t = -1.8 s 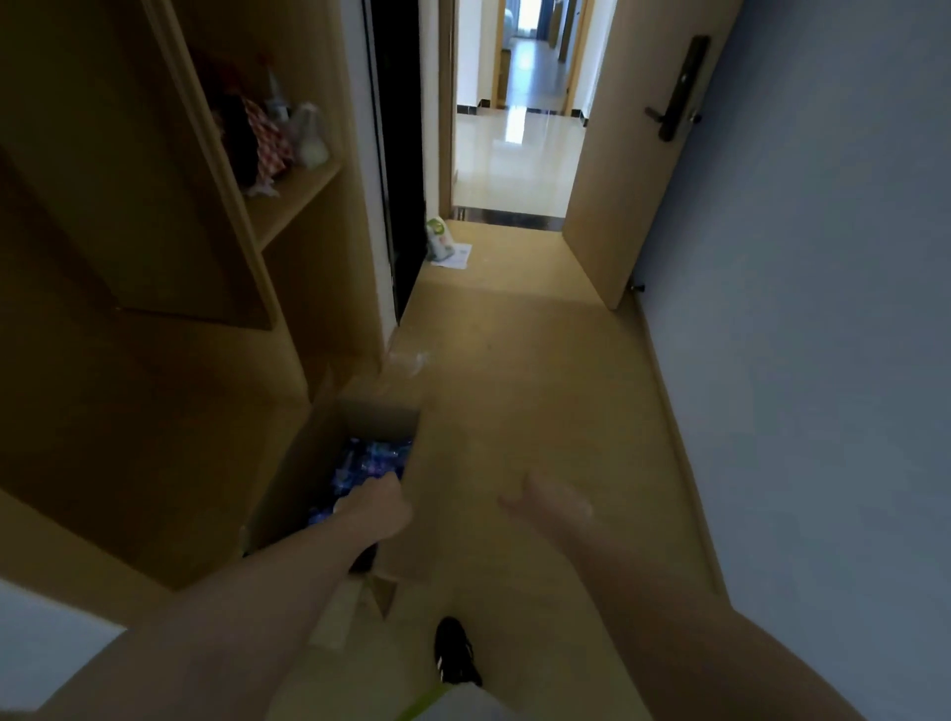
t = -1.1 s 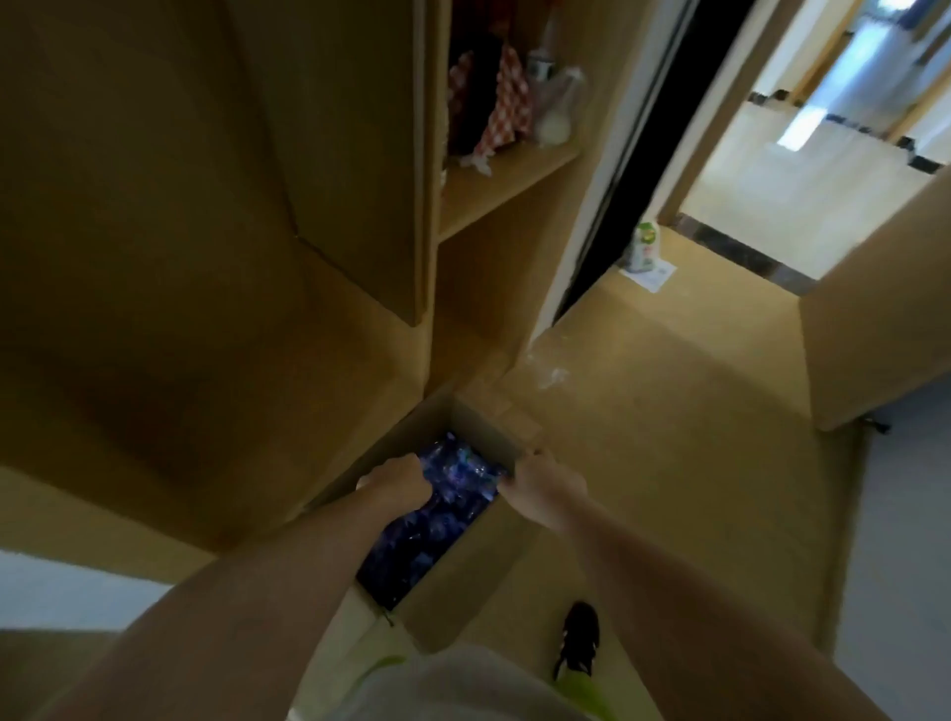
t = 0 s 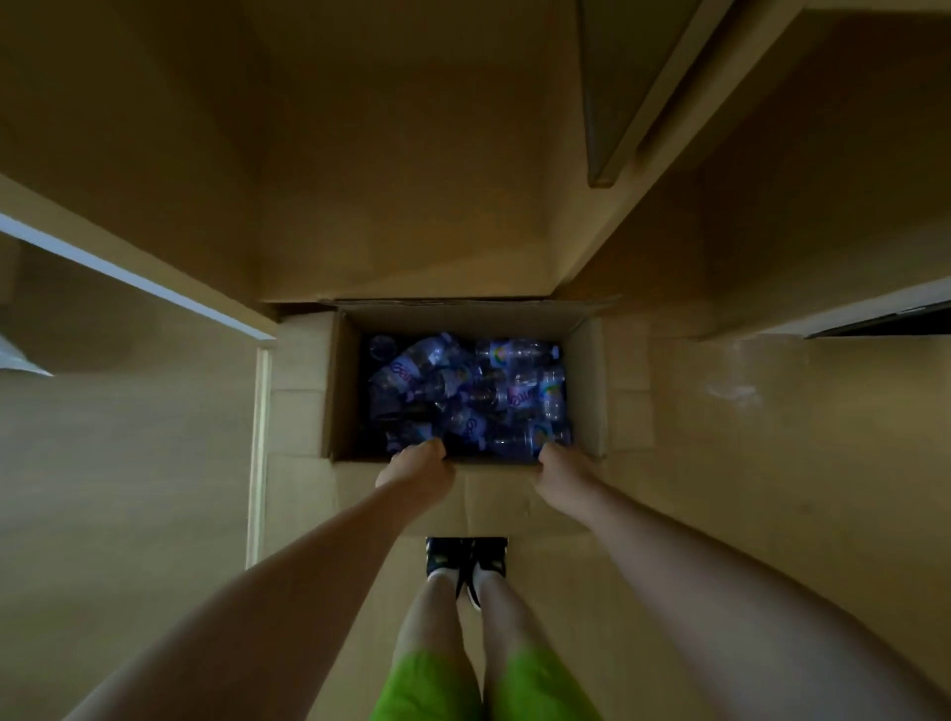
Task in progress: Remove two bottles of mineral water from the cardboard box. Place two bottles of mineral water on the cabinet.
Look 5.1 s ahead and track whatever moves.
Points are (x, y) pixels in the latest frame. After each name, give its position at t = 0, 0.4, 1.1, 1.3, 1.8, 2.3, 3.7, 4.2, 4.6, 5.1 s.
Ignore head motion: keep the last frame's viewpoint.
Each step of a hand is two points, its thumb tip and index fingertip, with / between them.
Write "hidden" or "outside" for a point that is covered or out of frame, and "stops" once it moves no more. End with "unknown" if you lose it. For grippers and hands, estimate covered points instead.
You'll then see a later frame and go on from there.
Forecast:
clear water bottle with purple cap: (478, 431) (478, 431) (478, 431) (491, 420) (460, 405) (411, 394) (392, 410) (362, 435) (274, 524) outside
clear water bottle with purple cap: (410, 364) (410, 364) (410, 364) (410, 364) (410, 364) (410, 364) (479, 413) (483, 399) (416, 430) (79, 676)
left hand: (443, 464)/(442, 452) (459, 418)/(460, 420) (460, 426)/(463, 429) (459, 422)/(463, 425) (458, 383)/(468, 402) (426, 396)/(402, 386) (408, 406)/(391, 409) (385, 431)/(357, 434) (299, 517)/(259, 530) outside
right hand: (534, 469)/(538, 468) (522, 423)/(527, 418) (524, 449)/(513, 419) (504, 439)/(506, 415) (459, 396)/(457, 400) (445, 370)/(432, 384) (477, 395)/(472, 411) (462, 379)/(507, 385) (385, 423)/(441, 394) (44, 719)/(93, 595)

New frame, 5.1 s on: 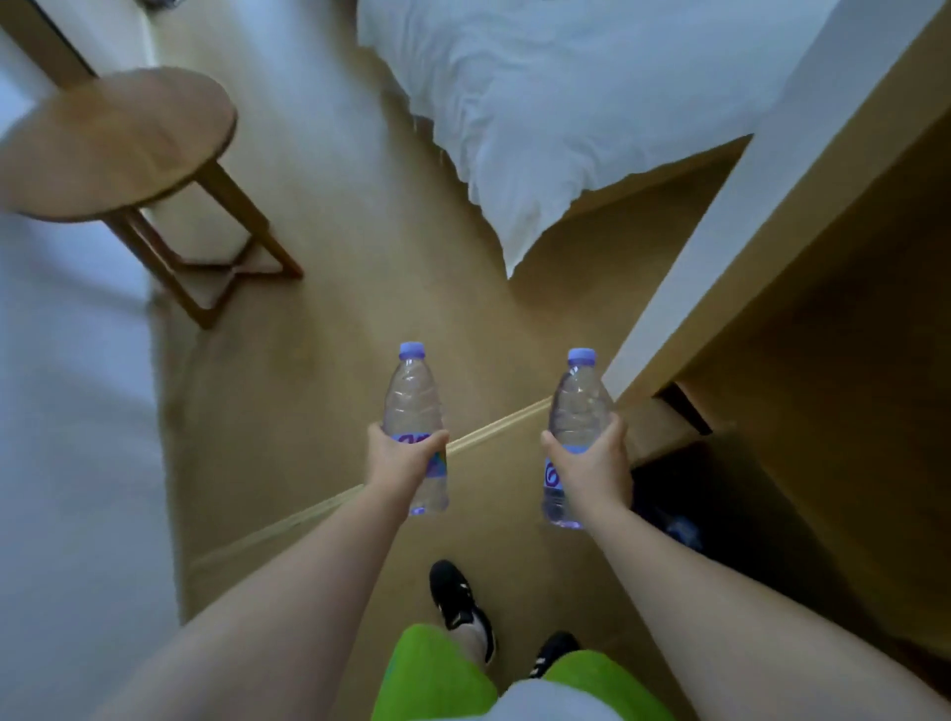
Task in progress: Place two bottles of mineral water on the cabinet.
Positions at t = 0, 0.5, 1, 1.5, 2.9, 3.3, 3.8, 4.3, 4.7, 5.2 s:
clear water bottle with purple cap: (416, 431) (222, 336) (221, 223) (231, 93) outside outside outside outside outside outside
clear water bottle with purple cap: (575, 439) (387, 285) (330, 161) (313, 27) outside outside outside outside outside outside
left hand: (449, 434)/(405, 428) (253, 322)/(203, 338) (246, 209)/(203, 227) (252, 80)/(216, 100) outside outside outside outside outside outside
right hand: (541, 431)/(595, 417) (369, 295)/(423, 269) (317, 181)/(367, 163) (301, 51)/(343, 36) outside outside outside outside outside outside

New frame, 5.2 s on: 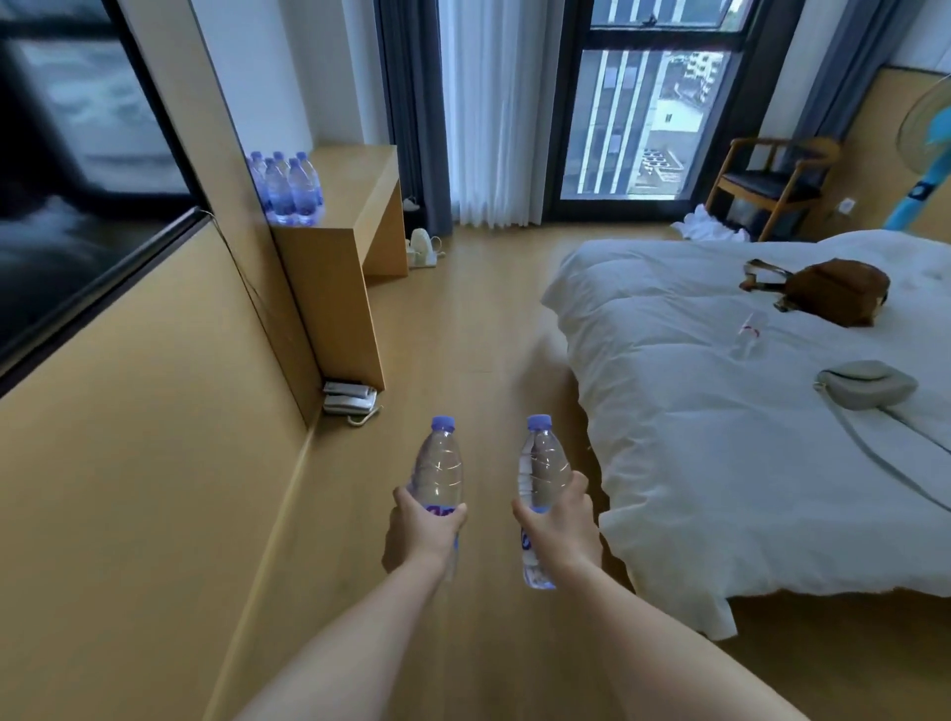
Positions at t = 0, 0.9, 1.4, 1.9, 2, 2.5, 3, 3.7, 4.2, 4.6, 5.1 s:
clear water bottle with purple cap: (438, 495) (445, 296) (433, 222) (407, 201) (401, 194) (368, 178) (334, 174) (304, 175) (287, 180) (267, 181) (252, 184)
clear water bottle with purple cap: (542, 502) (499, 303) (472, 233) (436, 207) (429, 200) (386, 181) (344, 180) (307, 184) (292, 184) (272, 188) (260, 192)
left hand: (462, 501)/(414, 493) (460, 295)/(432, 296) (445, 222)/(425, 225) (417, 197)/(395, 201) (411, 189)/(392, 194) (373, 168)/(364, 180) (340, 166)/(325, 174) (314, 171)/(296, 175) (298, 176)/(293, 185) (278, 178)/(274, 185) (264, 180)/(259, 189)
right hand: (514, 494)/(562, 477) (484, 285)/(510, 279) (457, 217)/(479, 216) (426, 191)/(439, 189) (420, 184)/(432, 183) (379, 156)/(386, 162) (343, 161)/(341, 162) (318, 165)/(306, 163) (300, 167)/(300, 164) (282, 170)/(279, 168) (269, 173)/(261, 170)

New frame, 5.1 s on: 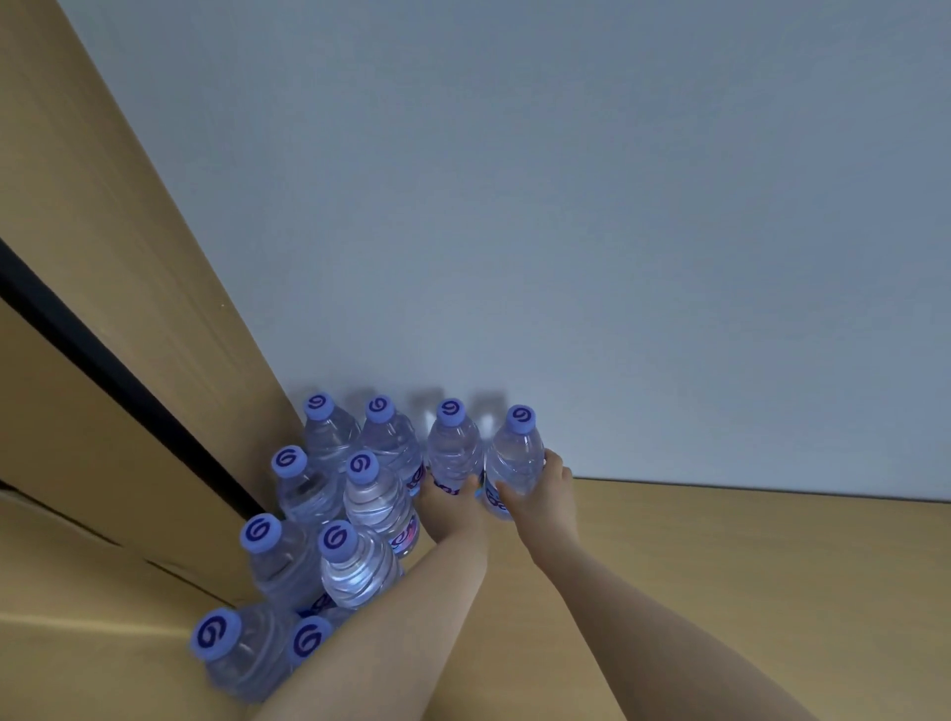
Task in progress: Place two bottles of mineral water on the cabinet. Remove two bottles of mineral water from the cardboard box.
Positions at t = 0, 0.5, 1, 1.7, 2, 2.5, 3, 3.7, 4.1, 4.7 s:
left hand: (469, 475)/(447, 472) (464, 476)/(454, 475) (482, 606)/(500, 599) outside outside outside outside outside outside outside
right hand: (496, 480)/(529, 451) (505, 485)/(529, 463) (520, 563)/(517, 546) outside outside outside outside outside outside outside

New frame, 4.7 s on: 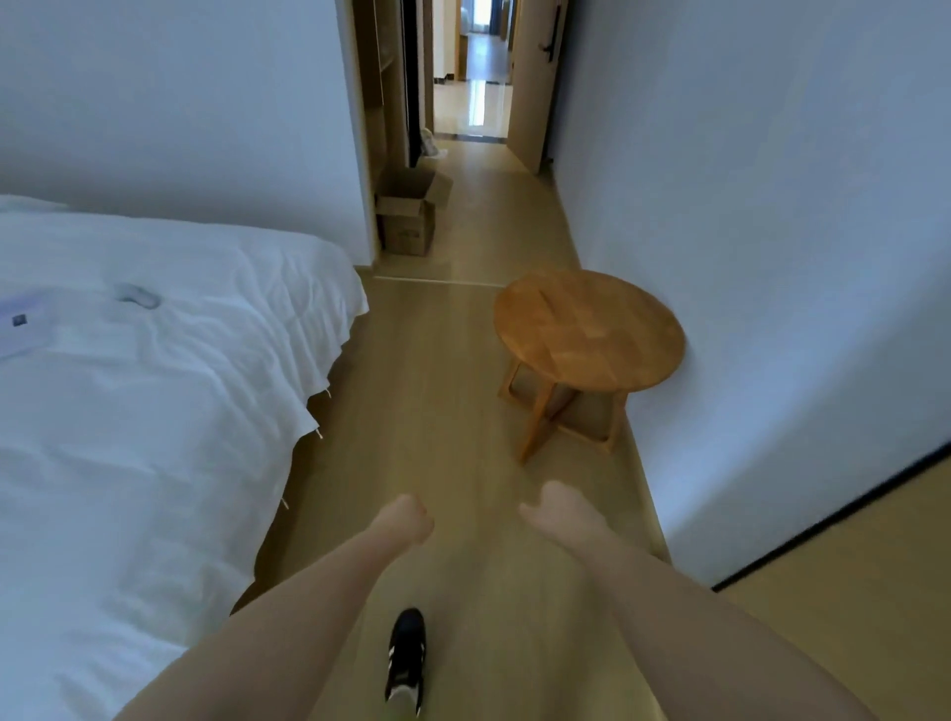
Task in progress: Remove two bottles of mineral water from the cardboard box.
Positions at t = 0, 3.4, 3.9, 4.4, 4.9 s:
left hand: (420, 517)/(418, 521) (426, 119)/(425, 111) (409, 125)/(409, 117) (423, 122)/(423, 129) (426, 131)/(426, 136)

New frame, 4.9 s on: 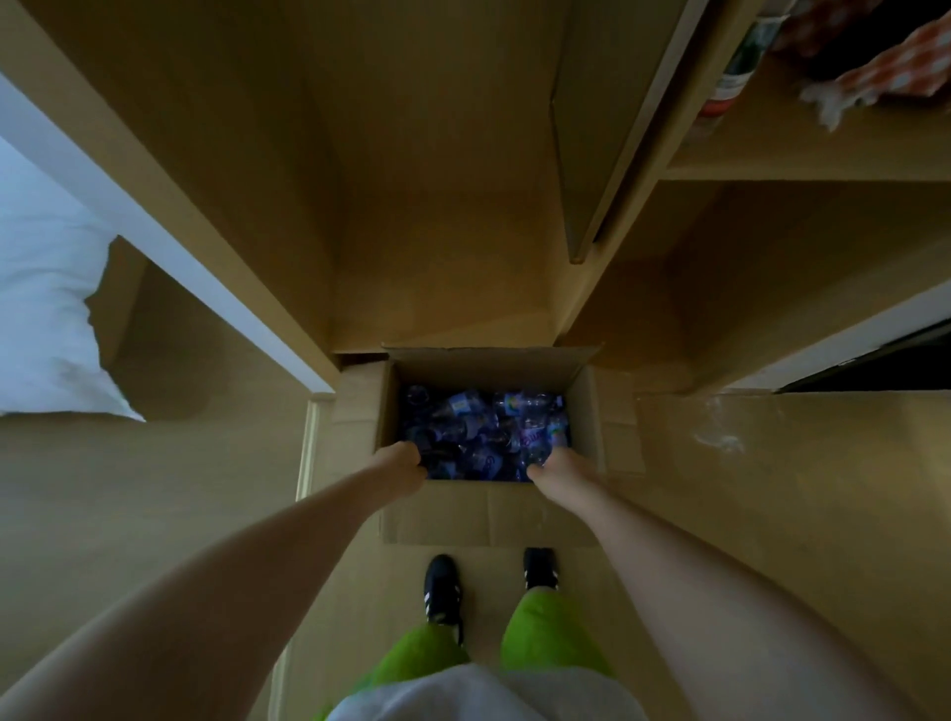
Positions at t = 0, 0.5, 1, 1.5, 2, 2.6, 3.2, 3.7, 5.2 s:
clear water bottle with purple cap: (528, 433) (528, 433) (528, 433) (527, 428) (525, 439) (480, 426) (443, 433) (452, 432) (476, 429)
clear water bottle with purple cap: (481, 461) (481, 461) (481, 461) (481, 461) (481, 461) (481, 461) (481, 461) (484, 454) (509, 445)
left hand: (417, 464)/(415, 465) (485, 465)/(484, 457) (497, 454)/(500, 460) (492, 457)/(494, 460) (493, 454)/(492, 460) (478, 410)/(479, 424) (455, 426)/(433, 437) (463, 428)/(441, 435) (487, 428)/(466, 429)
right hand: (530, 466)/(543, 466) (558, 444)/(568, 450) (537, 436)/(543, 440) (516, 425)/(541, 412) (507, 437)/(524, 412) (496, 421)/(490, 449) (502, 473)/(504, 462) (486, 477)/(488, 452) (499, 467)/(512, 441)

